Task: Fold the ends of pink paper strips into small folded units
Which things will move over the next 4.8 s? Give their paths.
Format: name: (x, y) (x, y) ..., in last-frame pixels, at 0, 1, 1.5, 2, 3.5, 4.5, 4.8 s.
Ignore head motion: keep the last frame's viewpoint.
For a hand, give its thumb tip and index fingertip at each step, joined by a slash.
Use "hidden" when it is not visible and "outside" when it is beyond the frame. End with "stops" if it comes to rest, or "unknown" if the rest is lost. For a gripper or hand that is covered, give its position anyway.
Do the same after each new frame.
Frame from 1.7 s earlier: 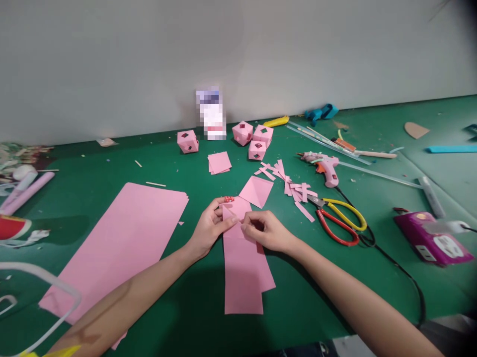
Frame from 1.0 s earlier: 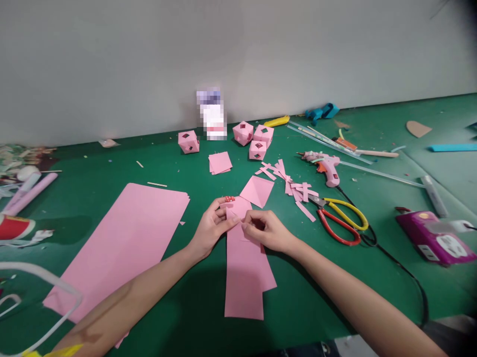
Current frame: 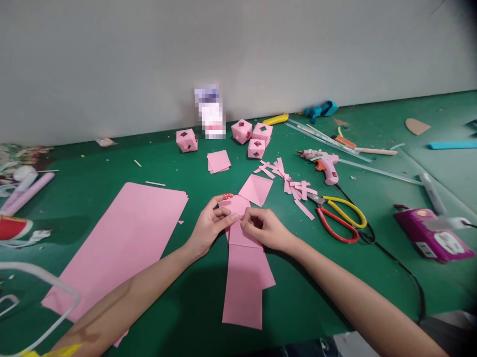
pink paper strip with folded end: (244, 267) (241, 273) (241, 270) (246, 265) (236, 247) (234, 235) (234, 236)
left hand: (238, 214)/(232, 198) (236, 213)/(231, 197) (240, 216)/(232, 201) (239, 215)/(231, 200) (235, 211)/(226, 195) (235, 210)/(224, 193) (235, 211)/(221, 191)
right hand: (242, 226)/(249, 230) (240, 226)/(248, 233) (239, 224)/(246, 230) (242, 226)/(246, 229) (246, 228)/(250, 231) (243, 217)/(242, 207) (239, 220)/(233, 206)

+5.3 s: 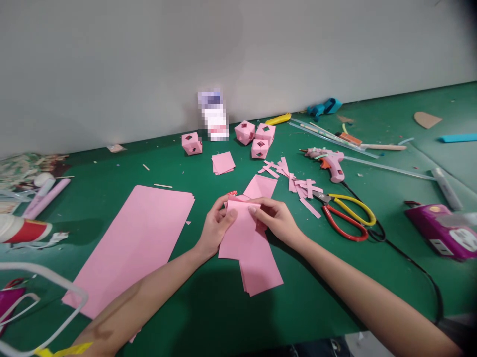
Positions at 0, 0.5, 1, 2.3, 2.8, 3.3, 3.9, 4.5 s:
pink paper strip with folded end: (241, 228) (247, 223) (249, 232) (247, 231) (246, 232) (245, 234) (246, 236) (247, 238)
left hand: (238, 209)/(236, 196) (232, 207)/(234, 227) (242, 212)/(241, 207) (240, 210)/(237, 206) (240, 210)/(238, 207) (242, 211)/(239, 207) (245, 214)/(242, 210) (245, 215)/(238, 199)
right hand: (249, 207)/(243, 207) (260, 196)/(260, 206) (250, 208)/(247, 211) (253, 203)/(252, 206) (252, 204)/(253, 209) (250, 208)/(251, 210) (249, 209)/(249, 213) (247, 210)/(247, 215)

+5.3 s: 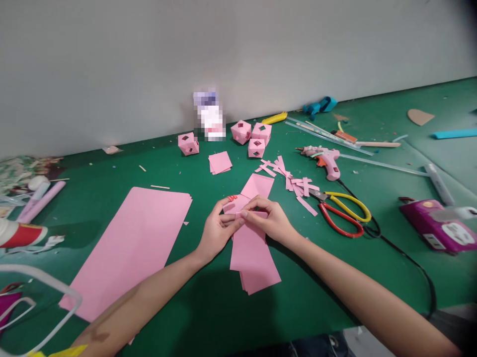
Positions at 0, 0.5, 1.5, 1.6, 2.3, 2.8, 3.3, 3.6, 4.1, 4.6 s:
pink paper strip with folded end: (247, 239) (248, 221) (252, 229) (252, 229) (250, 228) (252, 227) (248, 229) (247, 231) (255, 241) (257, 243)
right hand: (243, 213)/(244, 214) (255, 196)/(254, 201) (250, 205)/(250, 208) (249, 205)/(249, 208) (254, 197)/(253, 201) (254, 197)/(253, 202) (252, 199)/(253, 204) (249, 202)/(249, 207) (248, 218)/(248, 219) (251, 220)/(248, 221)

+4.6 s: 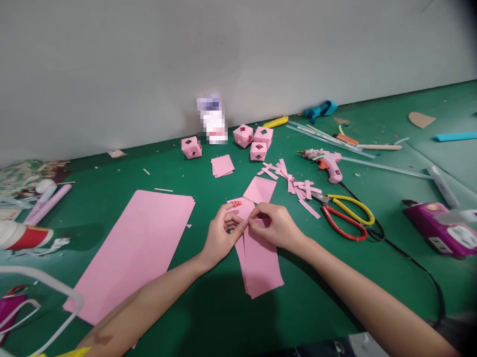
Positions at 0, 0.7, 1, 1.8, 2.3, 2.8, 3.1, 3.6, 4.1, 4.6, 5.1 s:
pink paper strip with folded end: (260, 246) (264, 254) (258, 248) (249, 250) (264, 239) (240, 241) (242, 239) (250, 242) (254, 242) (247, 232) (245, 232)
left hand: (249, 222)/(240, 207) (244, 227)/(242, 215) (237, 219)/(234, 211) (245, 222)/(237, 204) (240, 217)/(230, 200) (226, 203)/(238, 208) (246, 206)/(244, 202) (248, 211)/(247, 203) (248, 211)/(245, 203) (243, 204)/(241, 199) (242, 205)/(241, 204)
right hand: (253, 222)/(251, 223) (262, 227)/(257, 228) (276, 214)/(274, 216) (250, 222)/(252, 227) (265, 209)/(269, 213) (251, 213)/(253, 215) (250, 215)/(252, 214) (255, 218)/(254, 217) (257, 221)/(260, 217) (253, 211)/(254, 209) (256, 213)/(258, 209)

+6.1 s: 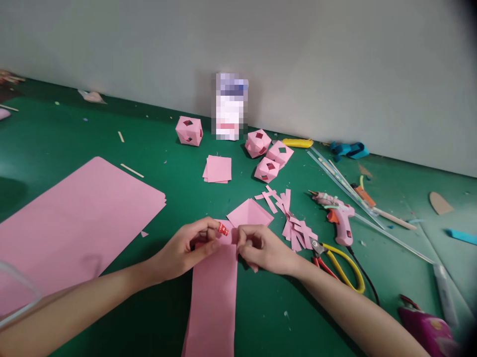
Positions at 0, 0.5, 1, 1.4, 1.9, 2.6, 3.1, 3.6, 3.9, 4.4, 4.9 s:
pink paper strip with folded end: (215, 285) (227, 288) (224, 265) (221, 268) (217, 265) (204, 264) (223, 259) (237, 243) (225, 230) stops
left hand: (222, 240)/(223, 238) (219, 252)/(228, 236) (215, 244)/(226, 218) (216, 270)/(228, 212) (214, 247)/(220, 211) (217, 236)/(218, 224) (218, 232)/(219, 226) (221, 256)/(225, 219) (223, 250)/(225, 222) (220, 226)/(209, 201) (216, 238)/(200, 199)
right hand: (238, 254)/(244, 253) (235, 259)/(242, 258) (242, 223)/(247, 231) (239, 220)/(241, 231) (238, 224)/(239, 233) (235, 245)/(227, 234) (231, 237)/(230, 236) (234, 237)/(240, 241) (238, 224)/(242, 237) (242, 226)/(247, 215) (231, 237)/(230, 222)

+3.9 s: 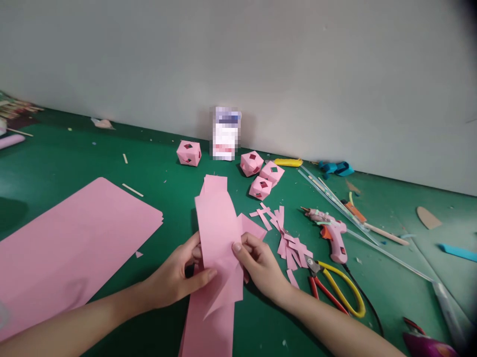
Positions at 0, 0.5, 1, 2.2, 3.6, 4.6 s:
pink paper strip with folded end: (220, 248) (218, 249) (220, 249) (213, 281) (216, 304) (219, 306)
left hand: (218, 269)/(221, 241) (215, 244)/(205, 218) (211, 257)/(197, 217) (203, 265)/(214, 230) (213, 260)/(213, 247) (215, 262)/(220, 244)
right hand: (233, 242)/(238, 255) (237, 244)/(243, 233) (226, 256)/(225, 240) (236, 238)/(235, 247) (234, 269)/(233, 266) (221, 261)/(224, 270)

